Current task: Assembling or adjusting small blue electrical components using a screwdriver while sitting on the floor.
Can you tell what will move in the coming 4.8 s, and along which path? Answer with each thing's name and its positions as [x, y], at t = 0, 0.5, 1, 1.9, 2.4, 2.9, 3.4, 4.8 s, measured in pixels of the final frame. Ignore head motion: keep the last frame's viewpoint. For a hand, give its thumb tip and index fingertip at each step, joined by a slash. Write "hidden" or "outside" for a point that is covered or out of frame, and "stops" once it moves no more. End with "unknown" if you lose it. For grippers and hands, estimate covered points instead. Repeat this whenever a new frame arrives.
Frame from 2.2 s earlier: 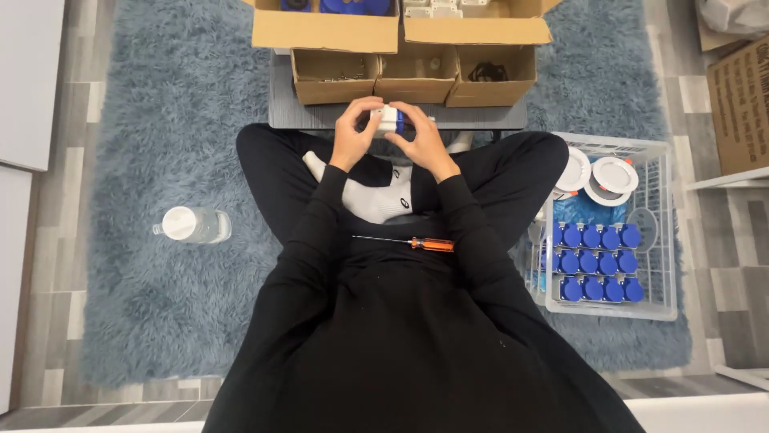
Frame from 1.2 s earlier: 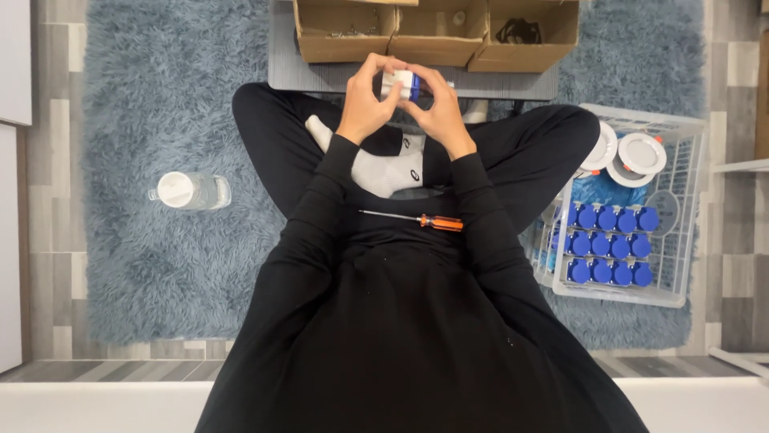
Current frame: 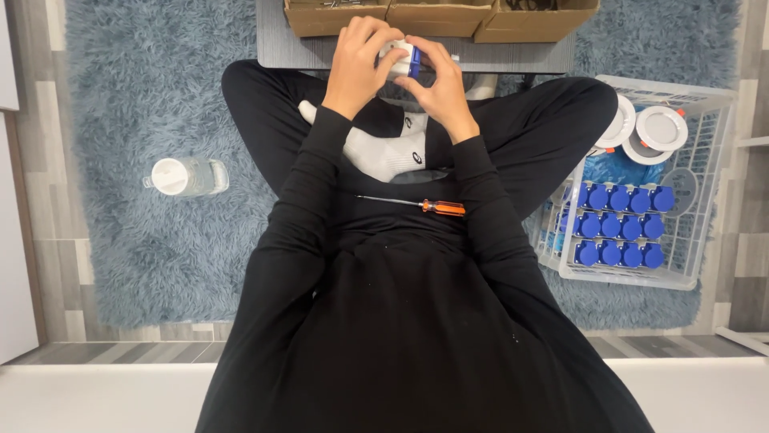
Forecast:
orange-handled screwdriver: [427, 206] [427, 206] [427, 206] [427, 206] [427, 206] [422, 203] [493, 133] [494, 83]
left hand: [405, 49]/[399, 39] [392, 51]/[401, 42] outside [406, 67]/[400, 47] [404, 66]/[394, 44] [404, 66]/[394, 43] [405, 69]/[395, 44] [401, 74]/[402, 32]
right hand: [394, 82]/[406, 39] [397, 81]/[407, 36] [396, 78]/[407, 32] [436, 75]/[447, 52] [460, 95]/[467, 82] [436, 215]/[431, 201] [518, 140]/[519, 130] [511, 97]/[517, 85]

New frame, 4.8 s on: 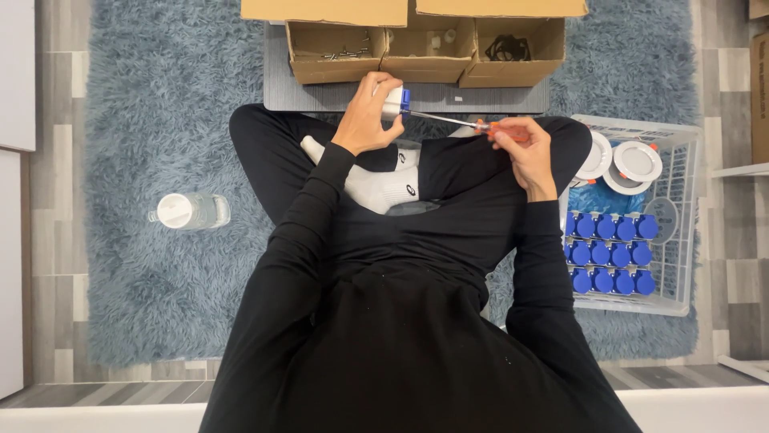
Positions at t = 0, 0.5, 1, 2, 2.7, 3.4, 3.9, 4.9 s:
right hand: [496, 136]/[501, 125] [499, 127]/[499, 121] [501, 123]/[499, 116] [507, 119]/[495, 116] [502, 123]/[497, 117] [505, 122]/[502, 119] [509, 122]/[497, 122] [499, 127]/[502, 115]

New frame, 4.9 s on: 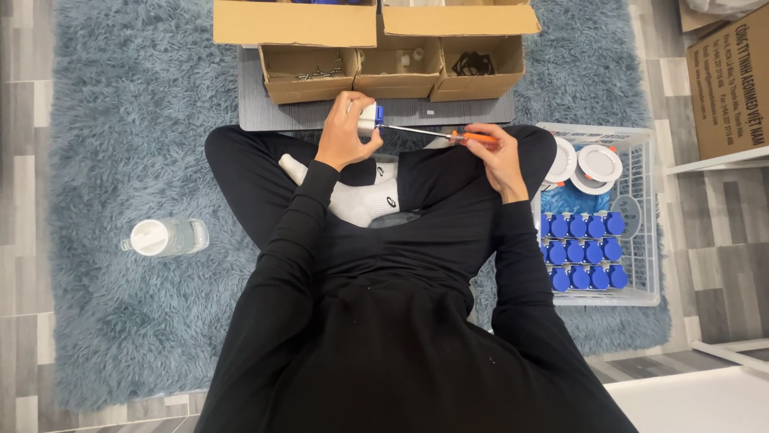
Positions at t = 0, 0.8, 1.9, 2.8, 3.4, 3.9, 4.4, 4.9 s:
orange-handled screwdriver: [454, 136] [455, 140] [462, 137] [469, 131] [462, 129] [462, 135] [454, 137] [454, 135]
left hand: [376, 130]/[373, 103] [377, 128]/[373, 102] [386, 116]/[393, 103] [318, 55]/[310, 59] [380, 122]/[374, 91] [374, 133]/[380, 117] [382, 126]/[377, 123] [382, 124]/[376, 123]
right hand: [469, 137]/[470, 125] [476, 133]/[470, 132] [480, 139]/[480, 132] [489, 139]/[486, 131] [489, 133]/[486, 123] [494, 131]/[489, 127] [483, 132]/[479, 128] [483, 131]/[478, 127]

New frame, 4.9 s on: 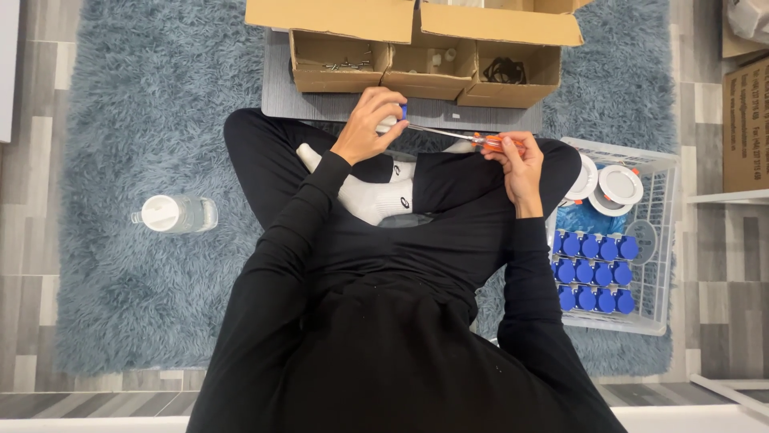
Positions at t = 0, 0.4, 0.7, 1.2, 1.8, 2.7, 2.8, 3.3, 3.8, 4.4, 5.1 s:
right hand: [508, 138]/[503, 134] [495, 139]/[492, 140] [486, 149]/[492, 140] [492, 142]/[493, 138] [493, 143]/[495, 134] [502, 136]/[489, 138] [499, 138]/[492, 136] [500, 135]/[489, 136] [500, 136]/[489, 137] [500, 137]/[493, 136] [495, 143]/[497, 131]

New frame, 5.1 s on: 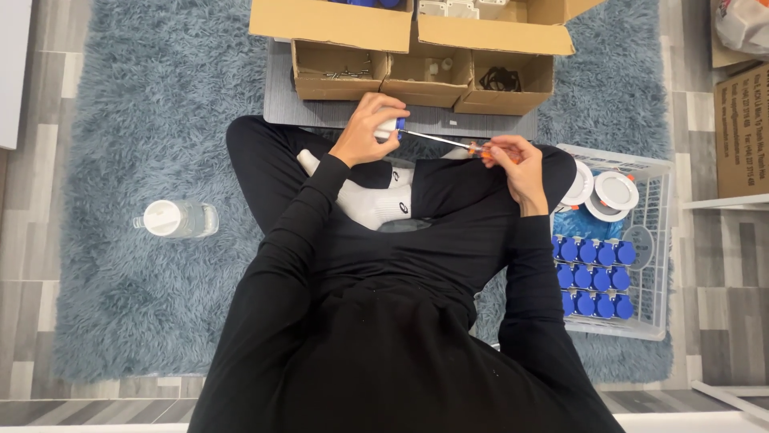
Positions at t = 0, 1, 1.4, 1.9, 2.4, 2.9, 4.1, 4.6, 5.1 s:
orange-handled screwdriver: [472, 148] [477, 145] [483, 148] [492, 140] [487, 135] [485, 135] [479, 143] [475, 145] [473, 146]
left hand: [399, 132]/[407, 115] [400, 130]/[406, 115] [412, 127]/[415, 118] [376, 78]/[367, 85] [389, 100]/[383, 89] [405, 133]/[405, 100] [404, 128]/[407, 119] [401, 130]/[409, 123] [397, 131]/[406, 122]
right hand: [491, 148]/[493, 137] [490, 154]/[495, 139] [498, 155]/[502, 141] [510, 155]/[514, 140] [508, 145]/[511, 134] [514, 139]/[510, 135] [507, 136]/[497, 140] [495, 149]/[488, 140] [488, 154]/[490, 141]

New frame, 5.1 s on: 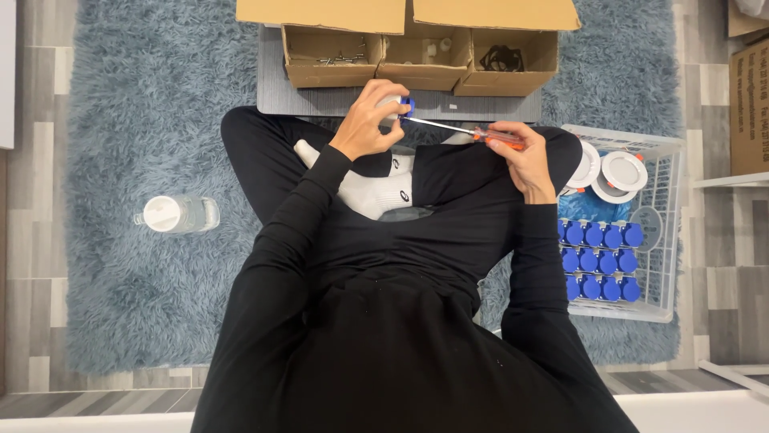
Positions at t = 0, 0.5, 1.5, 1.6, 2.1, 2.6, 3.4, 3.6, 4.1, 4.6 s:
orange-handled screwdriver: [477, 133] [477, 132] [489, 135] [489, 136] [494, 132] [496, 126] [487, 127] [484, 130] stops
left hand: [396, 122]/[406, 111] [396, 121]/[404, 112] [406, 115]/[409, 102] [409, 113]/[412, 102] [378, 66]/[380, 65] [400, 110]/[394, 90] [403, 125]/[406, 106] stops
right hand: [493, 142]/[495, 128] [494, 139]/[498, 124] [512, 140]/[510, 133] [513, 139]/[511, 133] [520, 136]/[517, 127] [521, 135]/[520, 124] [519, 129]/[515, 123] [516, 129]/[511, 124] [514, 124]/[506, 125] [500, 132]/[500, 119]

